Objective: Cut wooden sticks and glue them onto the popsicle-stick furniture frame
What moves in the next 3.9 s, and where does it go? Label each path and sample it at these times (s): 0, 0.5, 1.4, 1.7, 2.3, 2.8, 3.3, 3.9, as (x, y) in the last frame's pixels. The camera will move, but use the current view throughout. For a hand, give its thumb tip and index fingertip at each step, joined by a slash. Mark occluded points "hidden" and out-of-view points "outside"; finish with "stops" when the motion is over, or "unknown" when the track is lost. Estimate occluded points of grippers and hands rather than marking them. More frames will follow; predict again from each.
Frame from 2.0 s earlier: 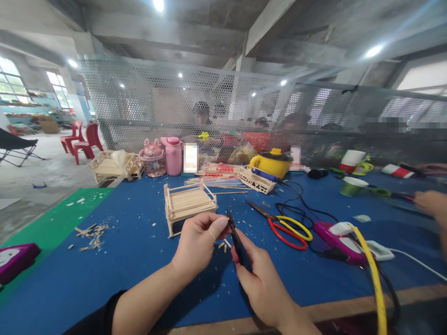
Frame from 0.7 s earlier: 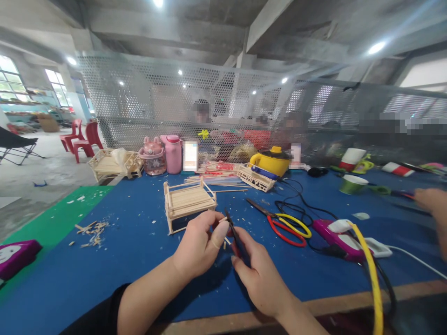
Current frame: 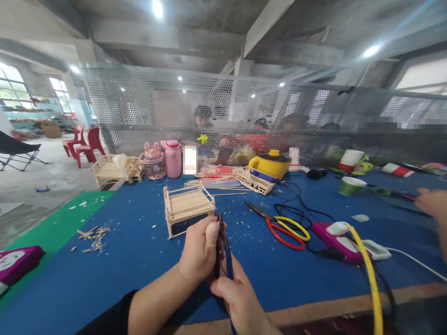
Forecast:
blue-handled cutting pliers: (225, 249) (225, 252) (219, 247) (221, 251) (222, 253) (232, 241) (255, 214) (236, 216)
short wooden stick piece: (217, 220) (220, 225) (215, 220) (218, 223) (220, 217) (227, 225) (209, 220) (223, 216)
left hand: (217, 220)/(227, 231) (215, 219)/(226, 247) (212, 217)/(228, 232) (211, 217)/(227, 238) (218, 210)/(226, 222) (223, 221)/(225, 223) (215, 218)/(211, 216) (231, 216)/(227, 214)
right hand: (214, 280)/(207, 227) (213, 286)/(205, 236) (209, 273)/(203, 229) (208, 278)/(204, 232) (209, 283)/(204, 247) (225, 263)/(221, 240) (265, 229)/(257, 205) (232, 220)/(239, 211)

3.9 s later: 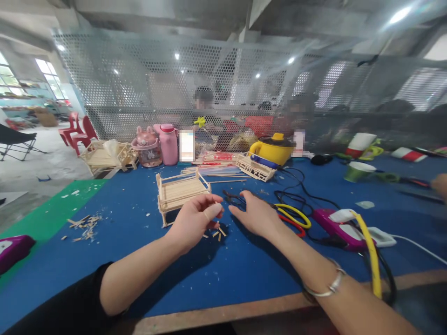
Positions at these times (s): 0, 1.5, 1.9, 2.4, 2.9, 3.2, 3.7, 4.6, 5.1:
red and yellow scissors: (290, 218) (205, 249) (209, 250) (235, 241) (234, 246) (222, 249) (206, 250) (215, 251) (252, 239)
short wooden stick piece: (219, 204) (206, 203) (208, 207) (186, 186) (205, 205) (203, 195) (207, 202) (209, 205) (227, 230)
left hand: (227, 204)/(223, 202) (202, 202)/(201, 209) (205, 207)/(205, 210) (187, 184)/(186, 188) (204, 200)/(207, 202) (200, 197)/(204, 192) (203, 203)/(202, 199) (204, 206)/(205, 204) (223, 228)/(226, 232)
right hand: (230, 208)/(238, 198) (204, 243)/(201, 230) (204, 244)/(202, 243) (230, 225)/(228, 218) (222, 231)/(222, 220) (215, 238)/(213, 226) (204, 245)/(200, 229) (216, 242)/(206, 233) (234, 221)/(240, 214)

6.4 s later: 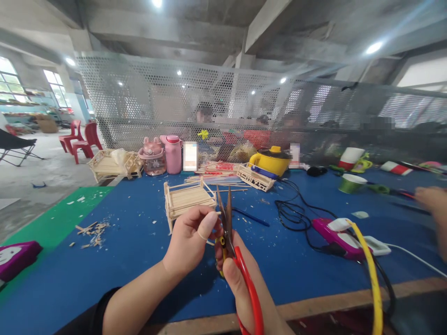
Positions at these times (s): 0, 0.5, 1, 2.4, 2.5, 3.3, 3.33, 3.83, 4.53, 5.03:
red and yellow scissors: (230, 251) (230, 254) (262, 240) (275, 219) stops
short wooden stick piece: (219, 213) (222, 218) (234, 233) (201, 218) (199, 217) (202, 215) (203, 215) (200, 217) stops
left hand: (217, 213)/(218, 221) (220, 217)/(221, 229) (231, 238)/(237, 236) (198, 219)/(202, 217) (197, 218)/(201, 217) (199, 218)/(202, 219) (199, 218)/(202, 219) (197, 218)/(202, 216) stops
right hand: (227, 256)/(213, 230) (229, 259)/(210, 242) (238, 229)/(244, 218) (260, 208)/(254, 199) (242, 207)/(237, 202) (211, 212)/(211, 214) (211, 211)/(211, 214) (211, 216)/(213, 221) (217, 215)/(217, 214) (253, 174)/(262, 170)

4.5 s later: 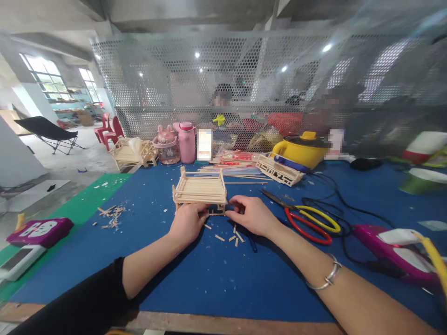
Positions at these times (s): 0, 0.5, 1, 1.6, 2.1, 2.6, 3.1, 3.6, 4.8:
blue hot glue gun: (291, 165) (282, 161) (295, 145) (231, 212) (229, 211) (229, 210) (230, 210) (230, 209) (297, 150)
short wooden stick piece: (209, 210) (208, 212) (207, 212) (174, 188) (175, 189) (185, 196) (187, 196) (189, 198) (199, 210)
left hand: (206, 214)/(211, 211) (206, 214)/(212, 212) (205, 215)/(211, 212) (174, 188)/(173, 187) (176, 189)/(174, 188) (183, 199)/(183, 195) (185, 199)/(186, 196) (186, 200)/(188, 197) (198, 211)/(200, 211)
right hand: (228, 210)/(229, 209) (276, 167)/(288, 161) (292, 153)/(291, 162) (233, 219)/(229, 215) (232, 220)/(231, 216) (231, 218)/(234, 221) (231, 218)/(234, 220) (232, 218)/(238, 224) (296, 155)/(299, 151)

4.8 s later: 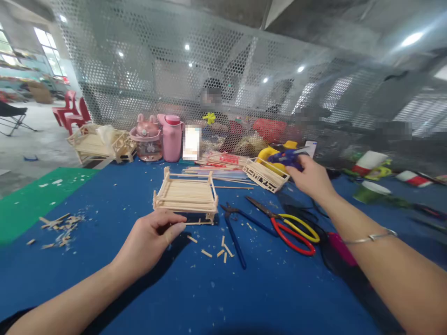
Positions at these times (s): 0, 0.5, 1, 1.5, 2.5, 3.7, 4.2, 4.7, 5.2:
blue hot glue gun: (288, 158) (270, 169) (280, 174) stops
short wooden stick piece: (186, 222) (194, 221) (194, 216) stops
left hand: (184, 224)/(186, 222) (192, 220)/(197, 219) (193, 216)/(197, 216) (193, 218)/(195, 216) (191, 218)/(194, 216) (187, 219)/(193, 216) (187, 220)/(194, 217) (186, 220)/(194, 218) (180, 221)/(187, 213)
right hand: (288, 163)/(289, 159) (267, 178)/(271, 163) (226, 222)/(217, 203) (225, 224)/(217, 206) (222, 223)/(215, 207) (223, 224)/(215, 207) (224, 224)/(216, 207) (226, 224)/(216, 207) (230, 218)/(223, 207)

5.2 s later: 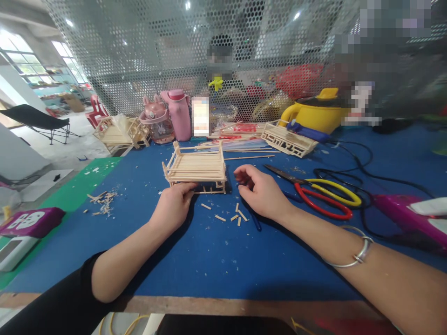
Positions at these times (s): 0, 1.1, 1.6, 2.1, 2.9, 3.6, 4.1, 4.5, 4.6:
short wooden stick piece: (206, 207) (209, 203) (206, 187) (208, 185) stops
left hand: (193, 191)/(200, 185) (203, 202)/(207, 202) (201, 187)/(204, 184) (205, 185)/(207, 184) (206, 187)/(209, 187) stops
right hand: (243, 185)/(235, 175) (208, 202)/(212, 205) (230, 178)/(230, 174) (232, 187)/(224, 178) (229, 188)/(224, 180) stops

